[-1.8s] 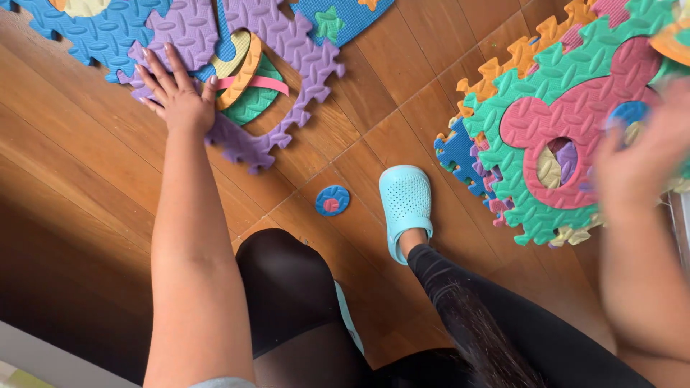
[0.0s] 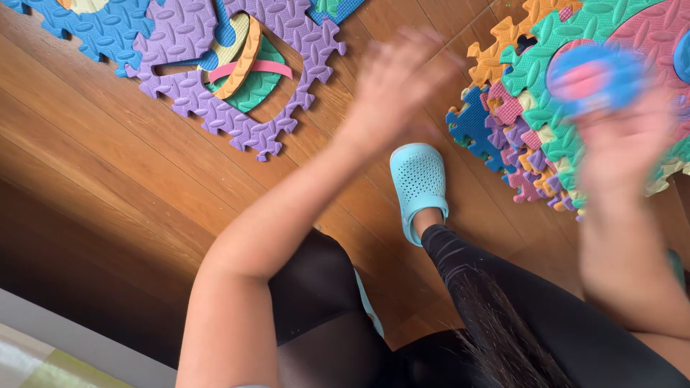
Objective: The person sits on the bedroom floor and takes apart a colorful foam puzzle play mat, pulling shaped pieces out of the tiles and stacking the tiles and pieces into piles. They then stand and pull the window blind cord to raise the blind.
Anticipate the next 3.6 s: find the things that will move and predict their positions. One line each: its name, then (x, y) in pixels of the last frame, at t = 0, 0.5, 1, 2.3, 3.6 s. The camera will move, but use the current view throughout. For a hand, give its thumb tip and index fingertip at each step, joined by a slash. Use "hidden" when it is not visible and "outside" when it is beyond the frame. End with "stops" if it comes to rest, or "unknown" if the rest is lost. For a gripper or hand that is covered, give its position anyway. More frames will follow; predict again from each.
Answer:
purple foam frame tile: (237, 63) (222, 60) (186, 42) stops
blue foam disc with pink center: (595, 79) hidden hidden hidden outside
blue foam piece with stars: (336, 9) (336, 9) hidden outside outside
curved orange foam strip: (241, 63) (241, 68) (209, 72) stops
thin pink foam strip: (253, 68) (228, 73) (212, 72) stops
green leaf-shaped foam piece: (257, 81) (243, 83) (230, 69) stops
left hand: (420, 132)/(443, 63) (292, 89)/(290, 42) (308, 39)/outside outside outside
right hand: (581, 104)/(595, 87) (576, 58)/(609, 38) unknown

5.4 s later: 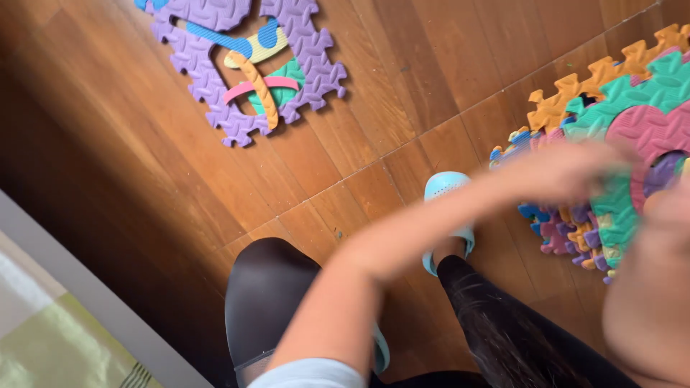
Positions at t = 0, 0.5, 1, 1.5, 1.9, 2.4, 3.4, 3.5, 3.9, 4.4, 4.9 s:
purple foam frame tile: (246, 54) (306, 90) (391, 115) (411, 139) (437, 160) (507, 181) outside outside (665, 152) (678, 157) (660, 151)
blue foam frame tile: (149, 4) (223, 28) (260, 66) (287, 78) (312, 96) stops
curved orange foam strip: (259, 86) (300, 113) (385, 166) (418, 158) (460, 189) (513, 223) outside outside outside outside (680, 218)
thin pink foam strip: (262, 84) (334, 121) (410, 148) (445, 150) (472, 181) (528, 222) outside outside (657, 234) stops
green leaf-shaped foam piece: (278, 88) (346, 124) (418, 140) (444, 142) (474, 162) (529, 194) outside outside outside hidden hidden
yellow foam oval with blue antennae: (254, 45) (304, 86) (366, 121) (389, 124) (428, 124) (428, 124) (428, 124) (428, 124) (428, 124) (428, 124) (413, 138)
small orange foam knob piece: hidden hidden hidden (355, 7) (369, 19) stops
curved purple foam piece: hidden hidden hidden outside (324, 6) stops
pink foam block piece: hidden hidden hidden outside (286, 2) stops
cream cloud-shaped foam piece: hidden hidden (270, 47) (287, 66) (315, 83) stops
orange foam piece with green dot: hidden hidden (230, 72) (259, 97) (283, 119) stops
tiny purple foam piece: hidden hidden (303, 83) (319, 101) hidden hidden hidden hidden (356, 117) stops
left hand: (578, 185)/(607, 165) (345, 138)/(319, 116) (413, 177)/(392, 157) (433, 188)/(425, 145) (350, 123)/(308, 48) (338, 121)/(293, 43) (356, 121)/(308, 48) (356, 122)/(308, 49) (360, 122)/(311, 50) (363, 122)/(316, 50) (360, 126)/(314, 55)

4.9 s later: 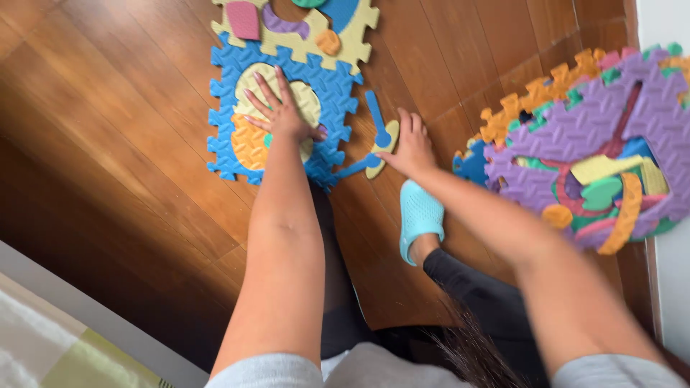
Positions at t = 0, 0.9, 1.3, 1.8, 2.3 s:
yellow foam oval with blue antennae: (381, 149) (664, 154) (615, 148) stops
small orange foam knob piece: (329, 42) (329, 42) (329, 42) outside outside
left hand: (325, 136)/(271, 66) (330, 134)/(275, 64) (323, 128)/(271, 60) (319, 127)/(274, 59) (308, 126)/(275, 58)
right hand: (380, 162)/(401, 117) (628, 153)/outside (409, 76)/(440, 41) (324, 15)/outside outside

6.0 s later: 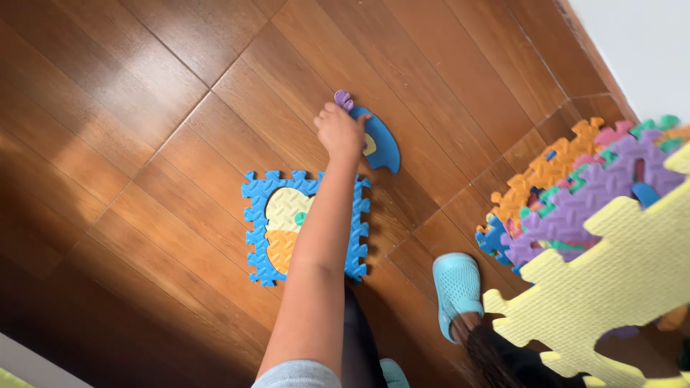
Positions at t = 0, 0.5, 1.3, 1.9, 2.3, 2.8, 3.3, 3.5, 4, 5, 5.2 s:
blue foam frame tile: (305, 227) (305, 227) (305, 227) (305, 227) (305, 227) (305, 227) (302, 231) (309, 235) (279, 246) (178, 271) (213, 268)
yellow foam frame tile: hidden (641, 225) (633, 210) (557, 230) stops
small orange foam knob piece: hidden hidden outside (673, 244) (653, 251) (625, 259) stops
green hook-shaped foam piece: hidden outside (671, 200) (624, 250) stops
blue crescent foam piece: (378, 140) (375, 137) (385, 129) (648, 190) (624, 213) stops
curved purple foam piece: (344, 101) (339, 106) (339, 126) (633, 186) (602, 176) stops
cream cloud-shaped foam piece: (291, 210) (291, 210) (291, 210) (291, 210) (291, 210) (291, 210) (291, 210) (291, 210) (291, 210) (305, 225) (337, 215)
orange foam piece with green dot: (280, 249) (280, 249) (280, 249) (280, 249) (280, 249) (280, 249) (291, 259) (295, 263) (283, 285) (211, 292) (240, 306)
tiny purple foam piece: (345, 233) (345, 233) (345, 233) (345, 233) (345, 233) (345, 233) (345, 233) (345, 233) (345, 233) (374, 251) (380, 255)
left hand: (368, 117)/(331, 109) (385, 132)/(339, 117) (403, 130)/(366, 126) outside/(647, 169) (588, 221)/(585, 188) (264, 266)/(244, 261) (275, 268)/(257, 274) (281, 272)/(275, 273) (264, 299)/(265, 292) (210, 324)/(203, 316) (236, 339)/(227, 328)

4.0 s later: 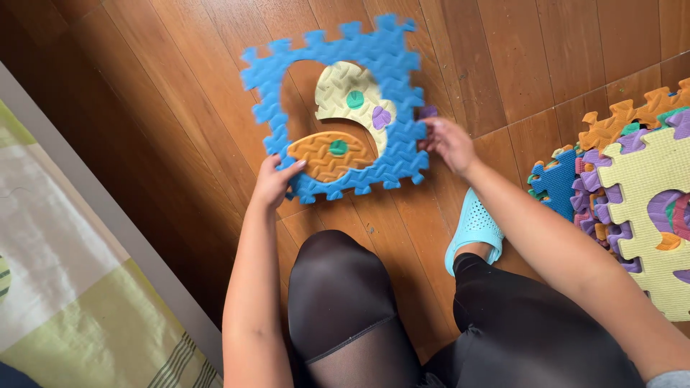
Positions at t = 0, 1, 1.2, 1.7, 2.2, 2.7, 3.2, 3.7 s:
blue foam frame tile: (336, 112) (221, 90) (267, 102) (652, 209) (682, 181) (681, 173) (671, 176) (661, 158)
cream cloud-shaped foam piece: (355, 100) (376, 101) (435, 96) outside outside outside outside outside
orange foam piece with green dot: (330, 156) (254, 131) (287, 157) (595, 272) (638, 201) (641, 172) (639, 165) (639, 165)
tiny purple foam piece: (428, 112) (458, 153) (465, 163) (580, 261) outside outside outside outside
left hand: (304, 163)/(305, 156) (245, 164)/(238, 153) (274, 189)/(265, 175) (549, 267)/(538, 250) (632, 183)/(612, 157) (635, 151)/(639, 108) (609, 193)/(618, 153) (453, 304)/(438, 274)
right hand: (428, 131)/(421, 125) (395, 147)/(423, 124) (436, 160)/(476, 138) outside outside outside outside (535, 323)/(556, 315)

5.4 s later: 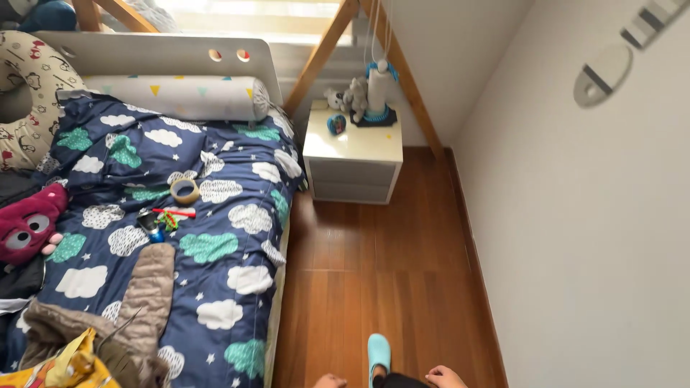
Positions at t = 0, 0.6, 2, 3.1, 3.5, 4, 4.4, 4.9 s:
white beaded blind cord: (379, 38) (379, 38) outside outside outside outside outside outside
left hand: (352, 383)/(351, 381) (337, 221)/(339, 223) (343, 47)/(342, 46) outside outside outside outside outside
right hand: (424, 374)/(427, 373) (397, 214)/(397, 213) outside (361, 17)/(371, 4) (361, 5)/(370, 2) outside outside outside

